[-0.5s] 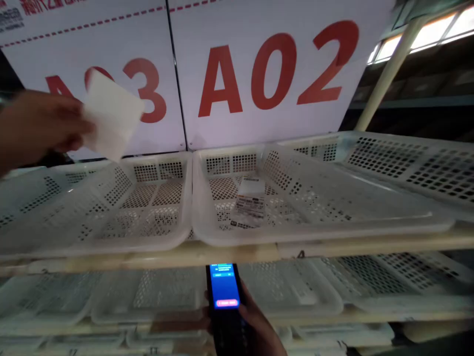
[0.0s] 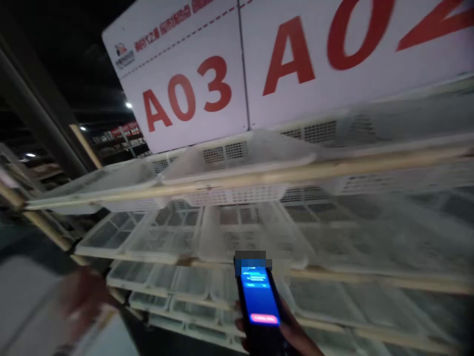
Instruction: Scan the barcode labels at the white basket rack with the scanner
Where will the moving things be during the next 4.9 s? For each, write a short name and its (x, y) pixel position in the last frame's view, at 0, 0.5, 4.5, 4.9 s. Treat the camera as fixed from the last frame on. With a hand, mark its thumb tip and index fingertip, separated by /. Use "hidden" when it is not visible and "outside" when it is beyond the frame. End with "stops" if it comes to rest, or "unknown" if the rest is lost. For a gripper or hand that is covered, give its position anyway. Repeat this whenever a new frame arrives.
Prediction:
black handheld barcode scanner: (261, 311) outside outside outside
white paper barcode label: (183, 194) outside outside outside
right hand: (289, 313)/(264, 281) outside/(228, 348) outside outside

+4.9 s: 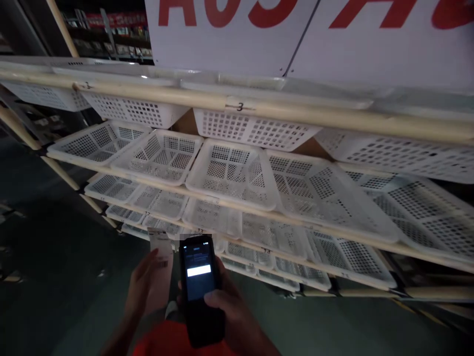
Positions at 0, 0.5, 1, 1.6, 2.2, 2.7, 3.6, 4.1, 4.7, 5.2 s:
white paper barcode label: (159, 270) (167, 273) (166, 274) (165, 274) (166, 275) (160, 255) (160, 256) (159, 256) (161, 249) (162, 257)
right hand: (207, 297)/(200, 257) (203, 290)/(200, 258) (202, 285)/(200, 258) (198, 284)/(198, 258) (200, 290)/(200, 258) (201, 288)/(202, 260) (204, 288)/(204, 259) (204, 295)/(202, 260) (209, 293)/(206, 256) (211, 287)/(207, 256)

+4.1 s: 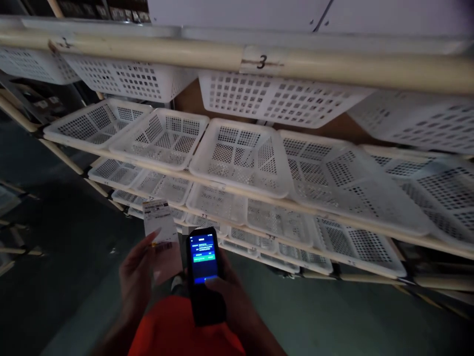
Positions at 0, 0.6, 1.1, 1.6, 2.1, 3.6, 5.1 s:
right hand: (208, 282)/(206, 247) (213, 280)/(210, 242) (215, 273)/(212, 242) (215, 273)/(210, 243) (212, 280)/(208, 246) (215, 268)/(208, 245) (210, 277)/(204, 248)

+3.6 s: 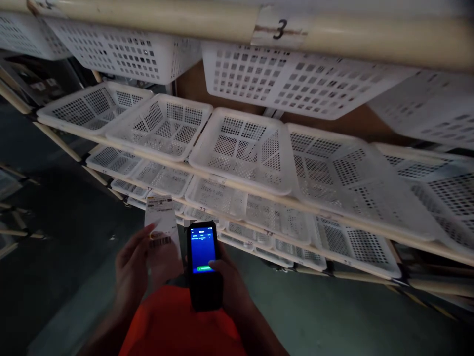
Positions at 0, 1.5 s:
right hand: (210, 262)/(204, 239) (205, 271)/(200, 241)

